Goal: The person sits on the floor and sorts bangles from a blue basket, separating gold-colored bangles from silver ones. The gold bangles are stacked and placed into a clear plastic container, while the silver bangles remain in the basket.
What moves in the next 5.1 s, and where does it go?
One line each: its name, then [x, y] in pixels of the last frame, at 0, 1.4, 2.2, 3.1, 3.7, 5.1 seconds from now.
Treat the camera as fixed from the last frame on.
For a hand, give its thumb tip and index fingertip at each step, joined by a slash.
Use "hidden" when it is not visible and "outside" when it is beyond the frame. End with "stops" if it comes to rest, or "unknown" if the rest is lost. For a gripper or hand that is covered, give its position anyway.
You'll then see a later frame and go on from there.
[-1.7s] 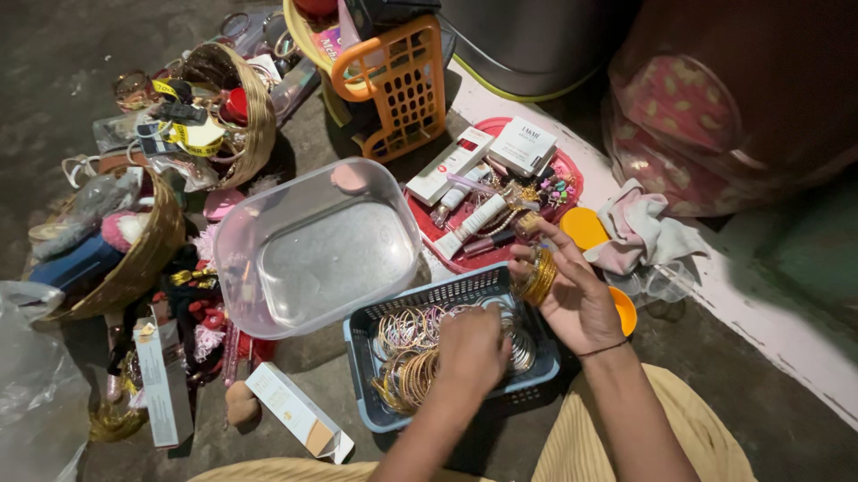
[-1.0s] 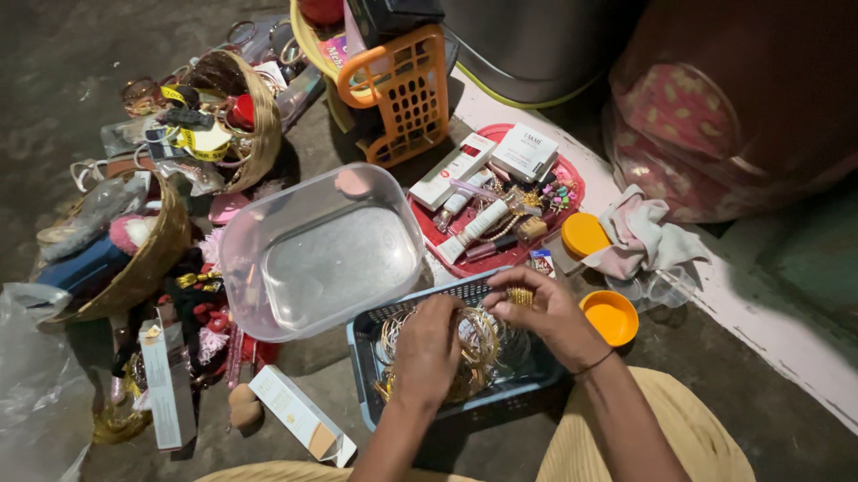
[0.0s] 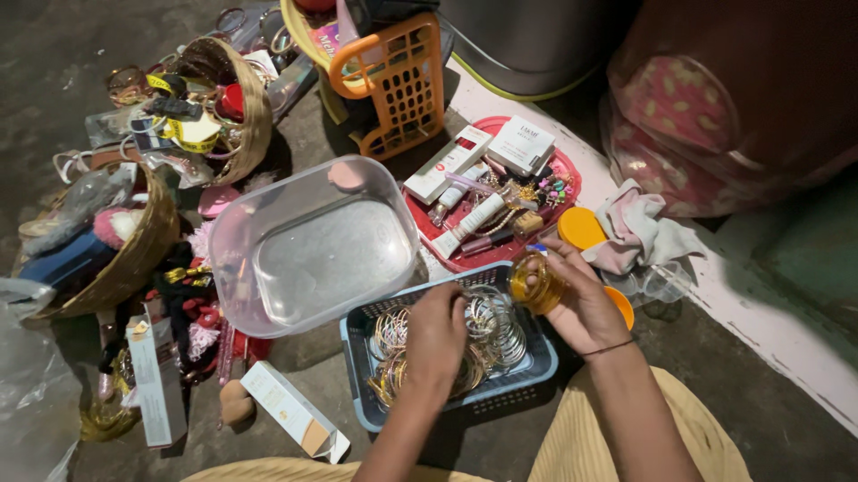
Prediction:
stack of gold bangles: [535, 284] [493, 299] [454, 326] stops
pile of mixed silver and gold bangles: [466, 340] [427, 355] stops
left hand: [462, 298]/[462, 288] [433, 312]/[431, 302] [393, 376]/[381, 377] [374, 366]/[377, 351] [399, 384]/[389, 374] [372, 373]/[384, 366]
right hand: [555, 260]/[546, 244] [489, 293]/[485, 262] [431, 344]/[425, 343] [447, 321]/[440, 289] [442, 334]/[437, 303] [446, 324]/[443, 295]

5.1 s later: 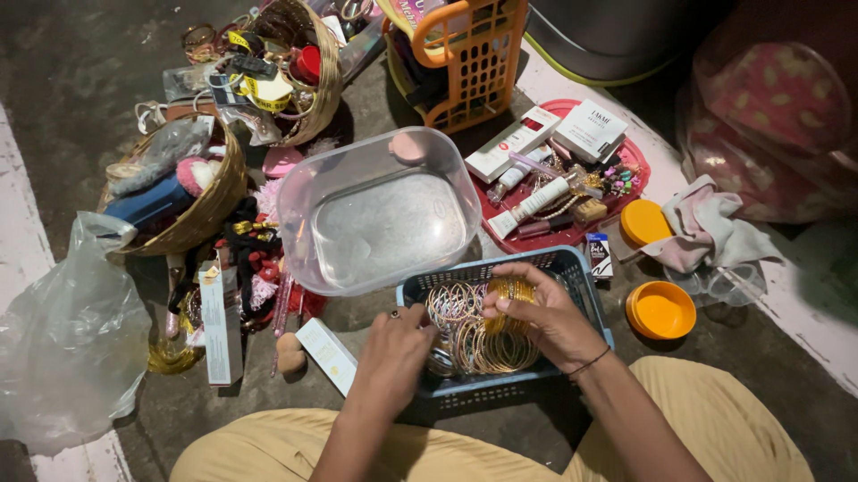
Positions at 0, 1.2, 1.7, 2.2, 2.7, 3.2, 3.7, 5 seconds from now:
stack of gold bangles: [509, 304] [508, 304] [498, 313] [504, 305] [541, 284] [540, 284] [540, 285] [514, 302]
left hand: [421, 343]/[432, 338] [428, 341]/[426, 329] [471, 303]/[462, 299] [472, 307]/[477, 299] [450, 337]/[463, 329] [452, 323]/[461, 323] [466, 332]/[460, 328] [496, 337]/[488, 276]
right hand: [502, 302]/[497, 273] [500, 302]/[496, 276] [533, 265]/[487, 271] [550, 257]/[496, 260] [564, 268]/[549, 241] [557, 268]/[544, 242] [556, 270]/[544, 244] [501, 312]/[498, 269]

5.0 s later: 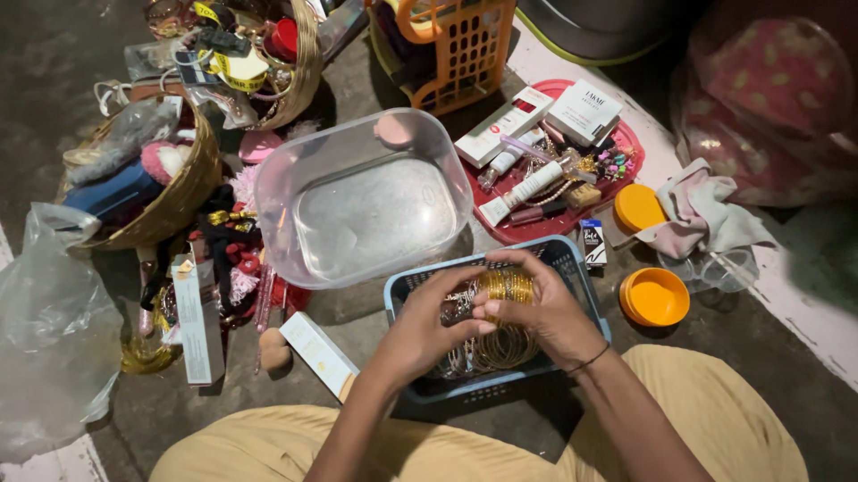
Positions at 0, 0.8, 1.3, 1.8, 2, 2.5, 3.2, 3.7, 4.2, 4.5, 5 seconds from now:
stack of gold bangles: [505, 295] [550, 268] [564, 263] [576, 260] [575, 258] [575, 259] [577, 258] [582, 257] [583, 259] [564, 266] [582, 260]
pile of mixed silver and gold bangles: [483, 337] [495, 324] [488, 324] [511, 320] [521, 318] [504, 317] [514, 316] [516, 316] [516, 314] [490, 328] [490, 328]
left hand: [488, 331]/[479, 269] [472, 342]/[459, 313] [520, 353]/[504, 309] [476, 333]/[445, 292] [484, 329]/[462, 281] [564, 343]/[546, 306] [462, 320]/[471, 283] [490, 339]/[512, 311] [506, 333]/[506, 325] [478, 302]/[479, 289] [530, 326]/[544, 311]
right hand: [493, 306]/[490, 261] [548, 264]/[550, 235] [572, 257]/[574, 229] [585, 251]/[590, 223] [585, 250]/[590, 222] [586, 251]/[591, 221] [585, 250]/[591, 220] [600, 243]/[594, 220] [599, 242]/[592, 221] [579, 248]/[566, 228] [639, 223]/[595, 217]

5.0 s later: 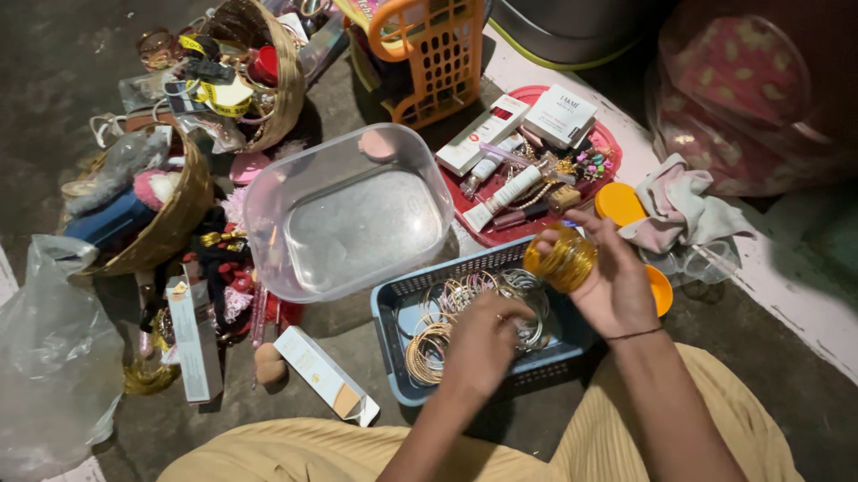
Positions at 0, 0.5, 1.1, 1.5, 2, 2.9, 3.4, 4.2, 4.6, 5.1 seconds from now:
stack of gold bangles: [560, 258] [576, 253] [552, 263] [526, 281] [510, 285] [489, 295] [483, 299] [479, 302] [474, 307] [473, 299]
left hand: [513, 326]/[526, 310] [542, 338]/[548, 332] [529, 335]/[518, 331] [457, 319]/[453, 324] [441, 309]/[437, 311] [440, 307]/[434, 307] [443, 305]/[439, 308] [453, 313]/[451, 306] [466, 317]/[464, 314] [453, 309]/[454, 310]
right hand: [612, 220]/[571, 216] [634, 215]/[585, 211] [585, 237]/[553, 218] [522, 283]/[517, 236] [506, 288]/[504, 246] [485, 303]/[482, 257] [480, 313]/[475, 266] [475, 315]/[472, 269] [465, 317]/[466, 270] [477, 314]/[478, 265]

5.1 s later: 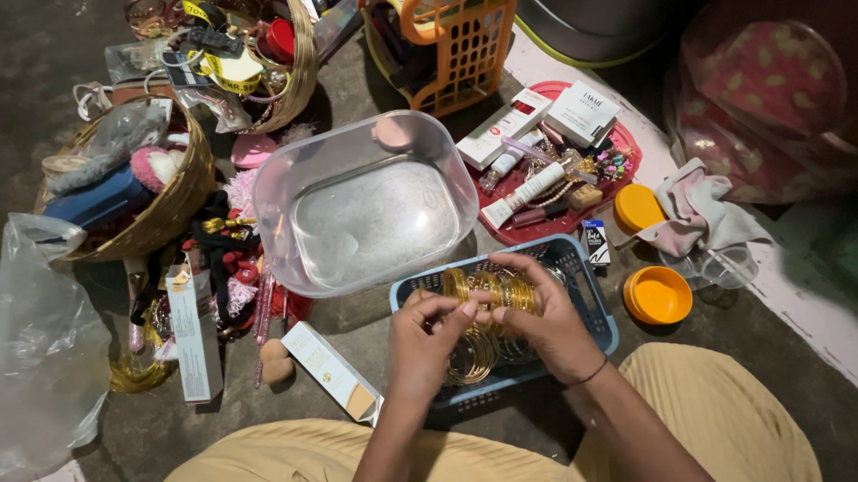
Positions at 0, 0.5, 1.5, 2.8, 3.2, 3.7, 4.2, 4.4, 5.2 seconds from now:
left hand: [473, 308]/[471, 308] [478, 317]/[473, 314] [506, 336]/[498, 320] [486, 318]/[480, 307] [482, 317]/[479, 307] [478, 316]/[475, 308] [477, 315]/[474, 305] [475, 314]/[473, 304] [489, 328]/[483, 311]
right hand: [497, 313]/[495, 261] [493, 312]/[495, 261] [539, 263]/[472, 259] [509, 296]/[504, 262] [538, 268]/[510, 257] [569, 253]/[512, 246] [570, 252]/[509, 243] [567, 253]/[506, 244] [529, 283]/[492, 259]

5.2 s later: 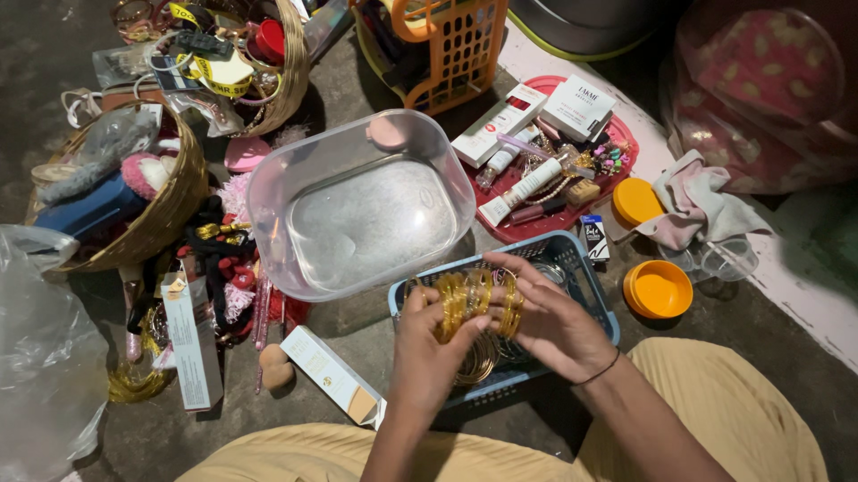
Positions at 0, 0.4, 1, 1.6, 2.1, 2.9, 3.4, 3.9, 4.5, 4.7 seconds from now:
stack of gold bangles: [477, 303] [483, 304] [506, 290] [571, 262] [549, 265] [552, 263] [571, 254] stops
pile of mixed silver and gold bangles: [485, 349] [485, 349] [485, 349] [485, 349] [485, 349] [485, 349] [524, 319] [505, 327] [526, 317] [533, 313]
single thin metal bangle: [416, 297] [411, 292] [409, 289] hidden hidden [550, 229] [571, 221] stops
left hand: [486, 326]/[479, 309] [493, 330]/[470, 304] [412, 291]/[416, 267] [397, 289]/[414, 272] [424, 306]/[437, 282] [472, 262]/[463, 247] [528, 311]/[463, 288] [558, 343]/[534, 287] [513, 340]/[454, 317] [542, 338]/[498, 294]
right hand: [524, 279]/[487, 257] [531, 285]/[482, 260] [559, 264]/[507, 239] [622, 237]/[581, 209] [565, 262]/[557, 244] [561, 262]/[547, 262] [589, 247]/[571, 246] [595, 244]/[584, 239] [589, 244]/[576, 239] [587, 243]/[573, 239]

